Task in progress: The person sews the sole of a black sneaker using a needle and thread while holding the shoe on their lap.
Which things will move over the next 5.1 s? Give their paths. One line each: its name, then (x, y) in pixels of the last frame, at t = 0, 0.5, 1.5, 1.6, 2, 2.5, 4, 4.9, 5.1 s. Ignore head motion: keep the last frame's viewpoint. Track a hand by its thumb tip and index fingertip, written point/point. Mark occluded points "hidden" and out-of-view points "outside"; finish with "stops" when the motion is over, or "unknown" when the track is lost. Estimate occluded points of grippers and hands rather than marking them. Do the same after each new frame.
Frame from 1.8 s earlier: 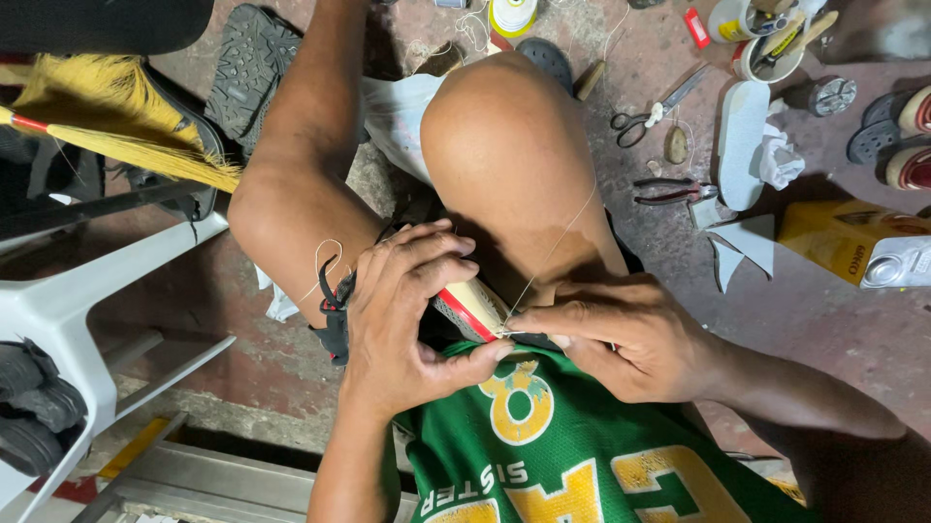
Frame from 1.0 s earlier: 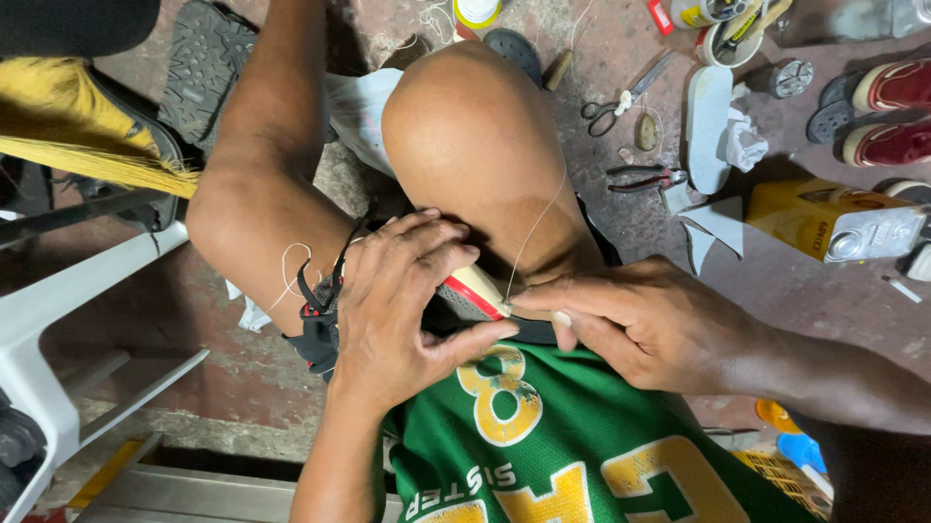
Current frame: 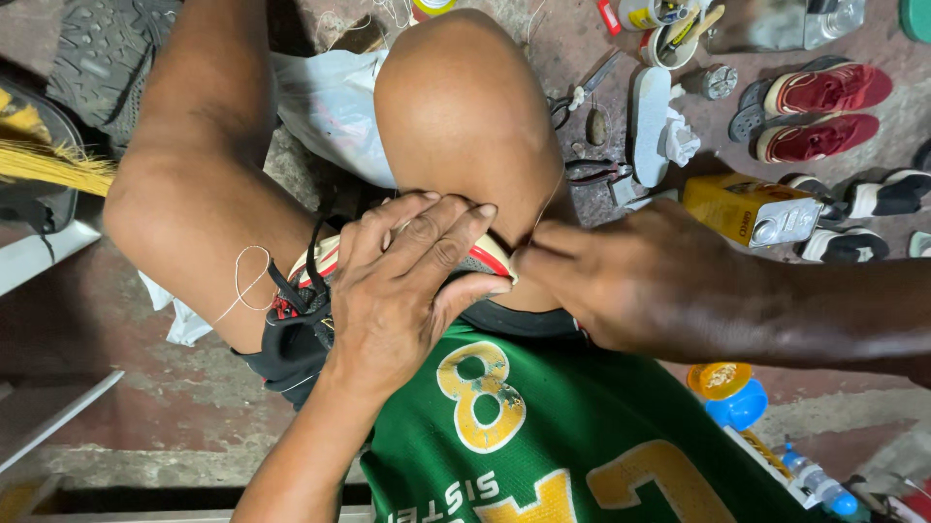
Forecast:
black and grey sneaker with cream and red sole: (371, 283) (370, 292) (393, 285) (389, 285) (400, 282) (396, 291) (394, 281) (390, 285) (370, 313)
stitching awl with brass-coloured handle: hidden hidden (534, 278) hidden hidden hidden hidden hidden (600, 276)
white sewing thread: (253, 276) (253, 276) (243, 294) (242, 296) (249, 286) (253, 290) (258, 281) (253, 287) (244, 306)
left hand: (501, 290)/(481, 211) (498, 286)/(479, 207) (342, 327)/(347, 322) (313, 348)/(338, 324) (369, 374)/(379, 314) (362, 325)/(378, 242) (352, 326)/(371, 242) (296, 383)/(343, 328) (269, 444)/(350, 341)
right hand: (556, 289)/(534, 264) (533, 271)/(538, 255) (556, 288)/(551, 280) (559, 283)/(553, 271) (563, 273)/(550, 262) (547, 277)/(537, 272) (539, 281)/(538, 268) (527, 295)/(539, 247) (374, 450)/(397, 349)

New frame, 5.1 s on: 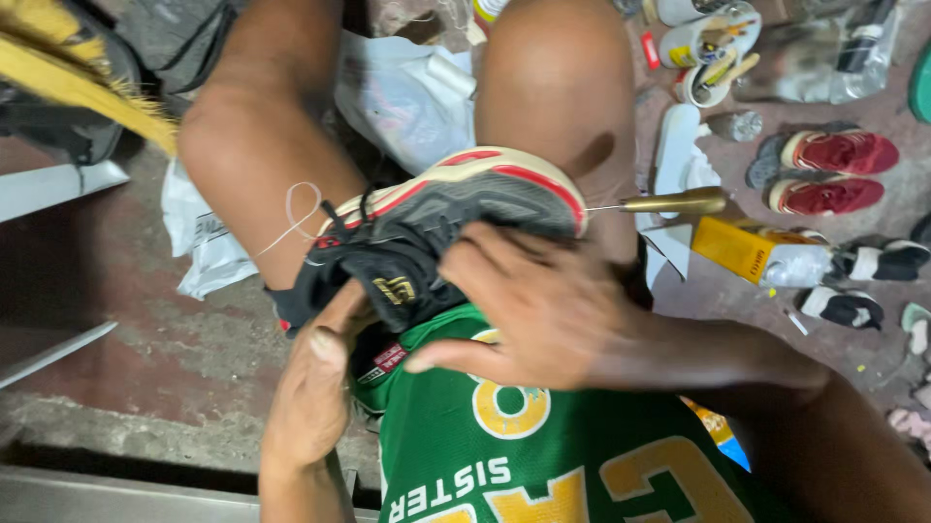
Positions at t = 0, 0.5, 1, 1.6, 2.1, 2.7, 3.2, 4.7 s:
black and grey sneaker with cream and red sole: (429, 232) (422, 234) (421, 230) (418, 222) (413, 225) (414, 229) (425, 205) (429, 231)
stitching awl with brass-coloured handle: (672, 203) (647, 219) (646, 215) (649, 209) (644, 203) (646, 204) (656, 195) (588, 220)
white sewing thread: (300, 212) (281, 233) (303, 336) (378, 267) (352, 288) (397, 273) (381, 301) (581, 210)
left hand: (318, 336)/(387, 276) (311, 307)/(280, 248) (251, 319)/(235, 313) (342, 298)/(326, 296) (173, 361)/(155, 355) (374, 286)/(366, 279) (336, 335)/(334, 343) (407, 289)/(420, 261)
right hand: (419, 363)/(455, 267) (421, 257)/(452, 253) (434, 233)/(472, 237) (424, 239)/(461, 236) (422, 251)/(454, 244) (422, 262)/(446, 245) (417, 259)/(441, 245) (644, 263)/(624, 241)

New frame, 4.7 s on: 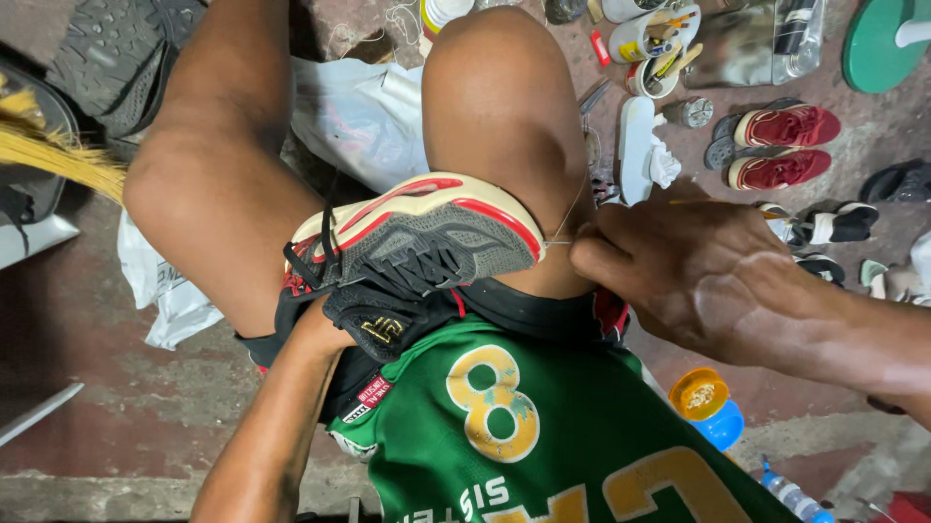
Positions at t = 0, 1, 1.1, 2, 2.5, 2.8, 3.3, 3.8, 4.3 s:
white sewing thread: (561, 225) hidden hidden hidden (580, 177) (583, 185) (580, 180) hidden hidden
left hand: (396, 315)/(406, 285) (393, 308)/(403, 271) (392, 305)/(402, 267) (395, 269)/(399, 234) (385, 258)/(387, 226) (384, 252)/(386, 222) (386, 252)/(390, 220) (388, 255)/(393, 226) (389, 254)/(395, 227)
right hand: (628, 280)/(608, 263) (589, 266)/(562, 241) (588, 272)/(556, 246) (567, 252)/(568, 231) (575, 262)/(560, 235) (575, 255)/(572, 235) (562, 267)/(567, 236) (571, 273)/(623, 238) (573, 258)/(588, 237)

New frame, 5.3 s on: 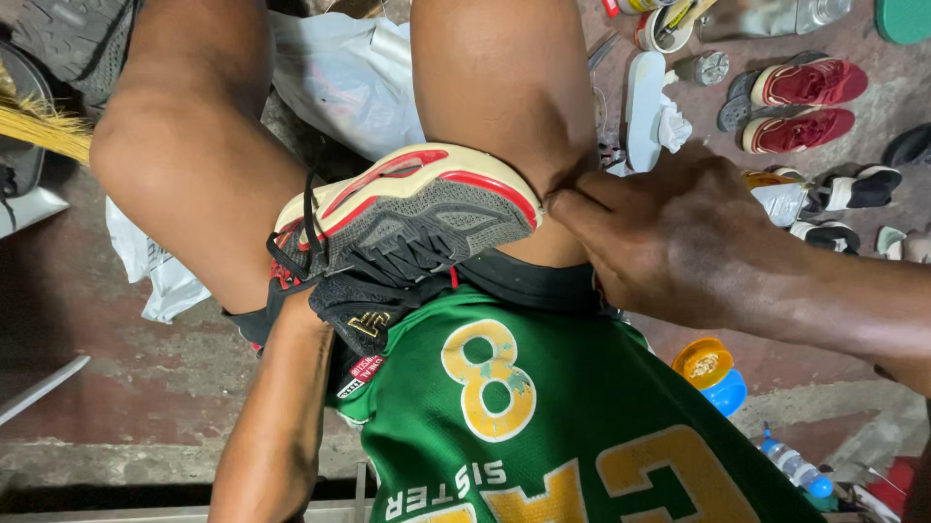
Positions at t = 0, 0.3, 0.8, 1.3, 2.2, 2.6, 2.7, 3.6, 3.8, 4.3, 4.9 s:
black and grey sneaker with cream and red sole: (404, 237) (397, 232) (399, 231) (402, 235) (396, 228) (395, 223) (398, 223) (388, 226) (385, 228) (373, 234) (370, 238)
left hand: (380, 247)/(387, 223) (377, 244)/(384, 221) (367, 235)/(375, 213) (365, 230)/(372, 210) (352, 244)/(361, 228) (339, 242)/(348, 228) (338, 243)/(347, 228) (325, 250)/(336, 237) (319, 253)/(330, 243) (314, 264)/(328, 255) (328, 283)/(344, 279)
right hand: (590, 238)/(567, 204) (578, 222)/(547, 192) (555, 223)/(542, 204) (554, 235)/(550, 207) (549, 218)/(545, 194) (556, 226)/(587, 192) (563, 227)/(603, 193) (576, 209)/(581, 185) (573, 206)/(609, 171) (583, 216)/(583, 190) (572, 192)/(610, 160)

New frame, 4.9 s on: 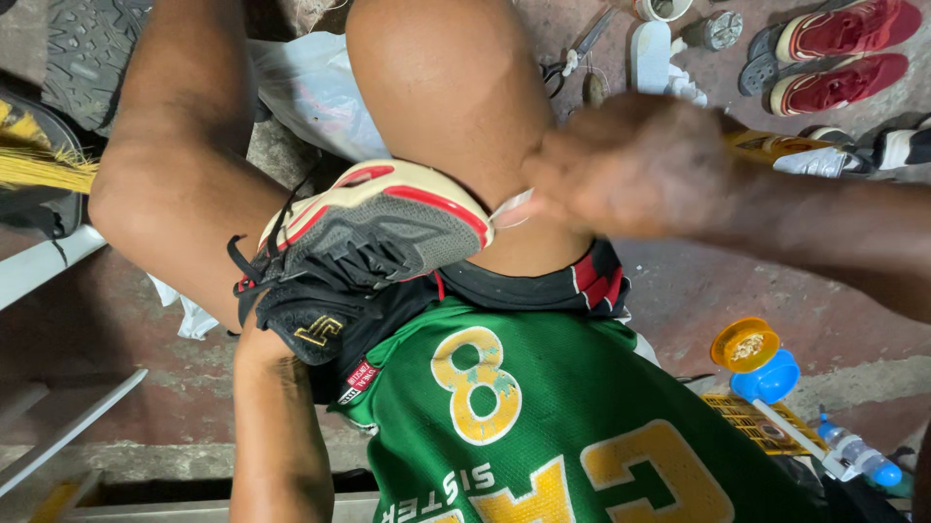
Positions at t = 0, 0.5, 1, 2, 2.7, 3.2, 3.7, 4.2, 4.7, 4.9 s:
black and grey sneaker with cream and red sole: (361, 256) (357, 273) (334, 264) (344, 260) (348, 268) (357, 266) (370, 273) (367, 264) stops
stitching awl with brass-coloured handle: (527, 196) (562, 212) (561, 210) (635, 223) (616, 225) (605, 225) (619, 218) (542, 213) (542, 224) (550, 212)
white sewing thread: (508, 212) (520, 230) (532, 219) (532, 243) (519, 188) (515, 253) (552, 227) (548, 203) (536, 216) (529, 210)
left hand: (325, 302)/(339, 297) (229, 357)/(220, 339) (518, 220)/(504, 198) (500, 263)/(512, 184) (547, 288)/(489, 143) (569, 269)/(506, 121) (283, 358)/(220, 330) (340, 350)/(282, 341) (269, 345)/(270, 328) (281, 347)/(254, 383)
right hand: (532, 204)/(568, 169) (563, 229)/(591, 196) (559, 230)/(587, 199) (566, 253)/(565, 244) (747, 14)/(759, 7) (605, 211)/(587, 184) (614, 245)/(574, 182) (498, 243)/(509, 170) (492, 251)/(503, 176) (482, 252)/(493, 182)

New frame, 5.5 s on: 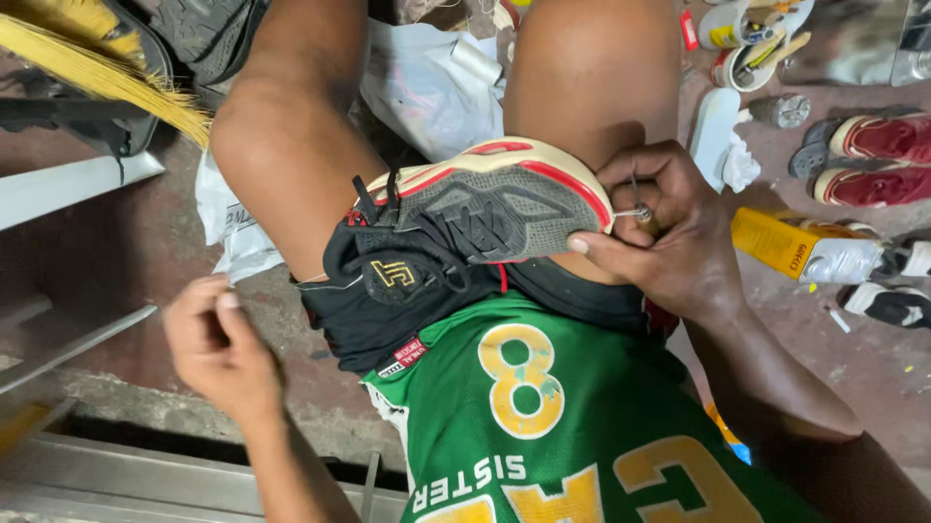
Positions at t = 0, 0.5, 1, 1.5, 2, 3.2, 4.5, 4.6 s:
black and grey sneaker with cream and red sole: (465, 225) (471, 227) (446, 233) (439, 233) (460, 237) (534, 258) (498, 294) (507, 288)
stitching awl with brass-coloured handle: (644, 216) (642, 237) (658, 249) (633, 249) (593, 250) (745, 206) (572, 321) (582, 316)
white sewing thread: (623, 214) (614, 230) (600, 232) (607, 240) (645, 181) (609, 257) (614, 247) (614, 247)
left hand: (235, 298)/(226, 285) (391, 281)/(402, 268) (396, 266)/(403, 253) (393, 269)/(395, 249) (420, 288)/(423, 272) (585, 289)/(564, 180) (566, 337)/(533, 239) (573, 329)/(541, 233)
right hand: (578, 234)/(615, 174) (571, 262)/(600, 199) (608, 304)/(650, 159) (597, 271)/(602, 235) (553, 246)/(578, 250) (794, 160)/(732, 167) (601, 341)/(574, 304) (613, 338)/(587, 297)

